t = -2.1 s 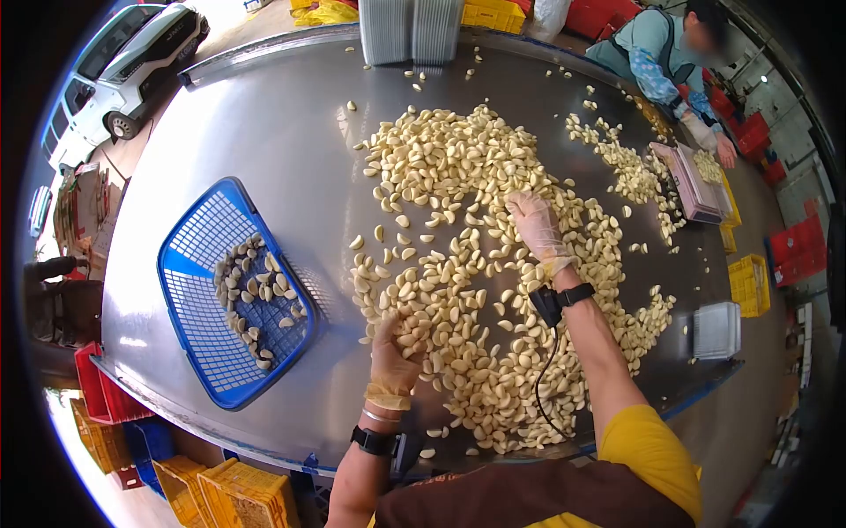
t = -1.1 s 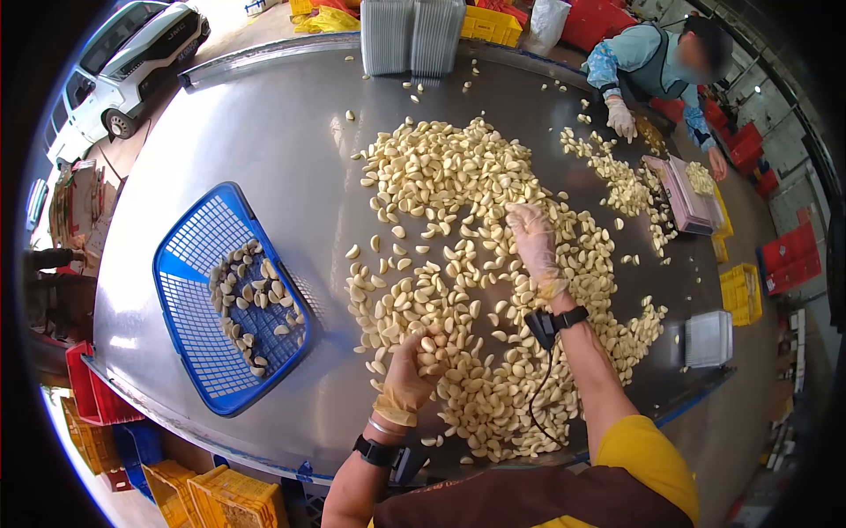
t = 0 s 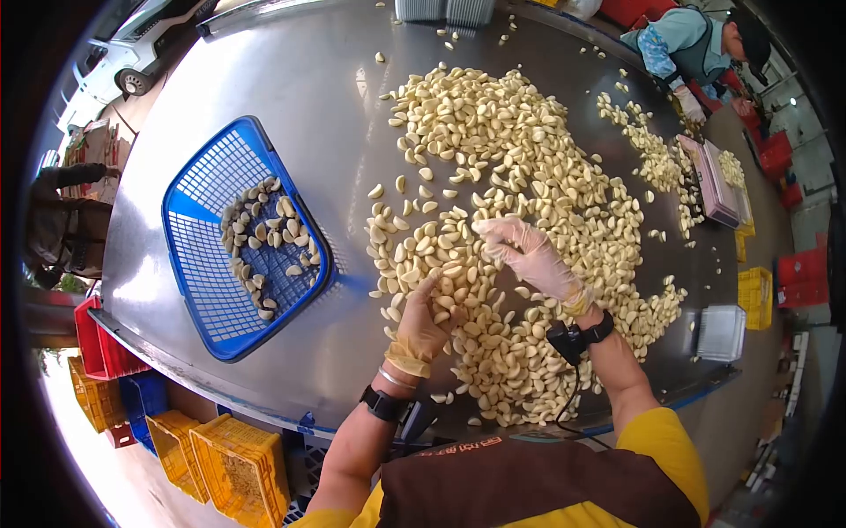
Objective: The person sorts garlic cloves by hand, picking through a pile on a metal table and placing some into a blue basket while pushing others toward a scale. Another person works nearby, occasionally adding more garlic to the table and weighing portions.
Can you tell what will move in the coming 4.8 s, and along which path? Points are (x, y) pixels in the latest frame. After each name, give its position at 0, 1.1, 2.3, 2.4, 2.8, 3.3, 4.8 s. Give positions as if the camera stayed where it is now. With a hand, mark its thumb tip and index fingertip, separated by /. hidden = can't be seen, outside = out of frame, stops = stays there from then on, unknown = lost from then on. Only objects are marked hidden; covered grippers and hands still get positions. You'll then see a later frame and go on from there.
blue plastic basket: (246, 238) (246, 238) (263, 225) (263, 226) (272, 221) stops
handful of garlic cloves: (446, 304) (229, 248) hidden hidden hidden hidden hidden
left hand: (436, 274)/(454, 270) (220, 253)/(224, 220) (327, 331)/(316, 300) (335, 328)/(323, 294) (378, 326)/(369, 282) (391, 416)/(399, 399) (464, 396)/(470, 382)
right hand: (492, 251)/(483, 234) (443, 299)/(427, 268) (398, 231)/(400, 223) (413, 270)/(414, 263) (321, 217)/(308, 179) (527, 342)/(516, 312) (580, 314)/(575, 304)

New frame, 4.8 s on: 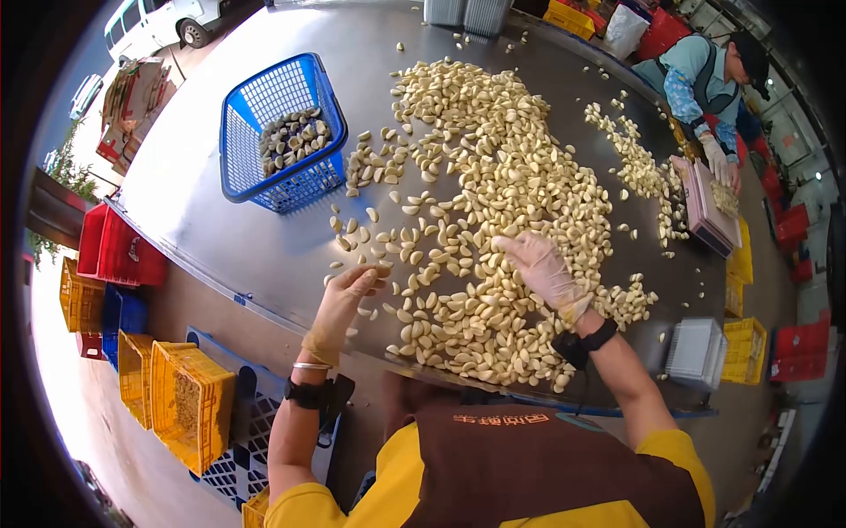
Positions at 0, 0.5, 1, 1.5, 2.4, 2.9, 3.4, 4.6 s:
handful of garlic cloves: hidden hidden hidden hidden (456, 208) (467, 216) (525, 268) (518, 264)
left hand: (373, 272)/(386, 272) (430, 280)/(453, 280) (372, 298)/(387, 294) (380, 302)/(381, 304) (444, 189)/(458, 184) (464, 201)/(474, 196) (528, 254)/(532, 249) (517, 245)/(526, 245)
right hand: (513, 253)/(507, 238) (473, 279)/(466, 266) (536, 293)/(523, 267) (519, 379)/(498, 367) (527, 287)/(522, 253) (514, 306)/(508, 296) (553, 265)/(555, 245) (594, 277)/(598, 265)

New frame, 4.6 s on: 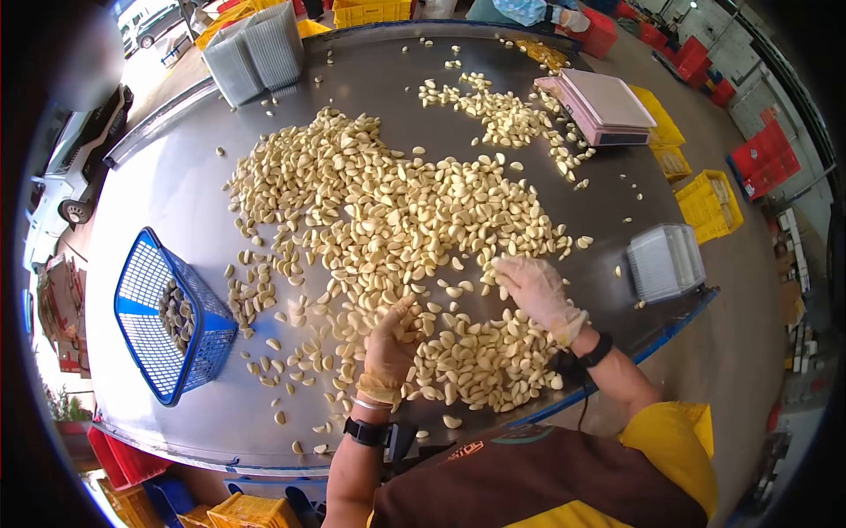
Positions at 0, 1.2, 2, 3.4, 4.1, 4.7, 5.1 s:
handful of garlic cloves: (411, 325) (336, 319) (333, 314) (339, 315) (350, 315) (259, 321) hidden
left hand: (398, 309)/(410, 298) (319, 305)/(326, 289) (315, 304)/(321, 291) (323, 303)/(330, 292) (331, 299)/(342, 285) (240, 312)/(241, 294) (187, 332)/(159, 313)
right hand: (499, 285)/(498, 267) (386, 340)/(355, 301) (402, 297)/(376, 274) (356, 169)/(352, 155) (335, 214)/(333, 194) (468, 351)/(439, 325) (523, 287)/(536, 252)

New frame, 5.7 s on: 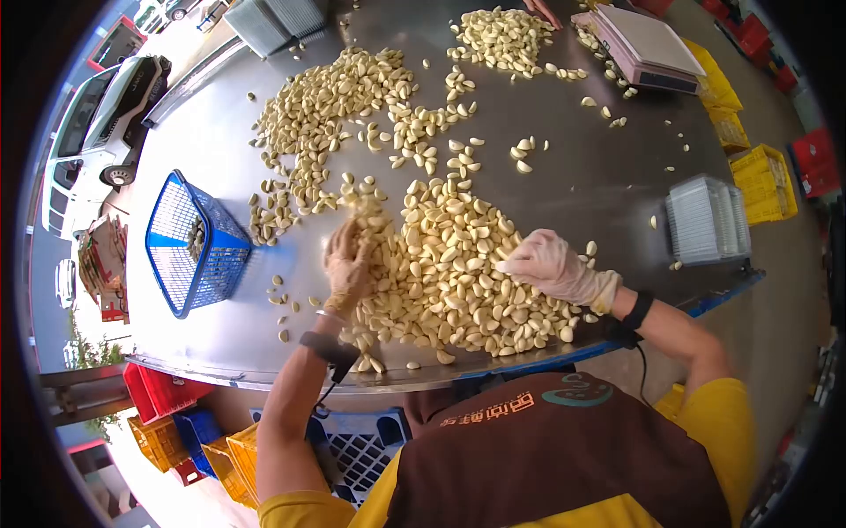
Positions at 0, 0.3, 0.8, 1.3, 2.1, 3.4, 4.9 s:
left hand: (364, 240)/(348, 220) (391, 261)/(373, 239) (422, 306)/(441, 296) (420, 316)/(441, 315) (352, 280)/(321, 254) (320, 334)/(306, 315) (280, 270)/(256, 265)
right hand: (523, 277)/(508, 269) (490, 264)/(488, 255) (497, 294)/(488, 287) (507, 289)/(502, 281) (510, 318)/(510, 249) (485, 348)/(458, 353) (362, 300)/(336, 288)

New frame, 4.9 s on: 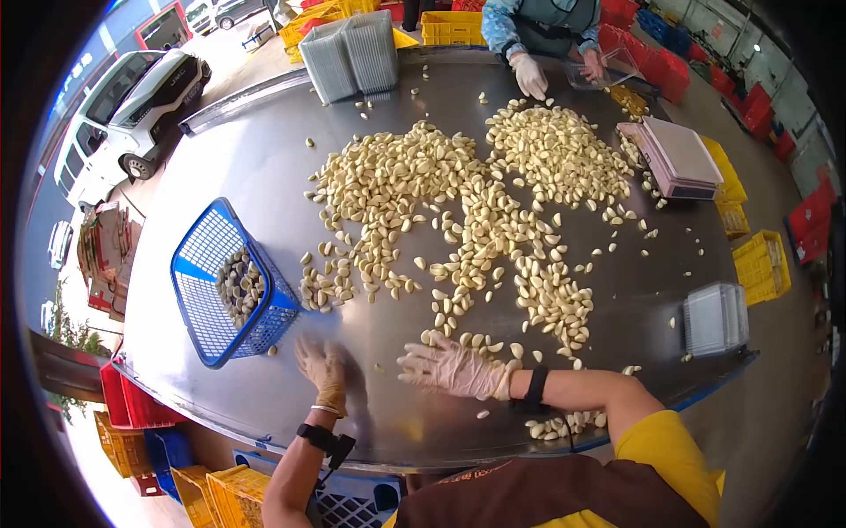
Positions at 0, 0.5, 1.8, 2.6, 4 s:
left hand: (333, 341)/(304, 328) (492, 333)/(488, 293) (381, 419)/(381, 413) (368, 416)/(366, 412) (366, 416)/(367, 415)
right hand: (430, 386)/(405, 373) (517, 267)/(513, 238) (489, 412)/(471, 401) (618, 403)/(608, 409) (586, 247)/(583, 244)

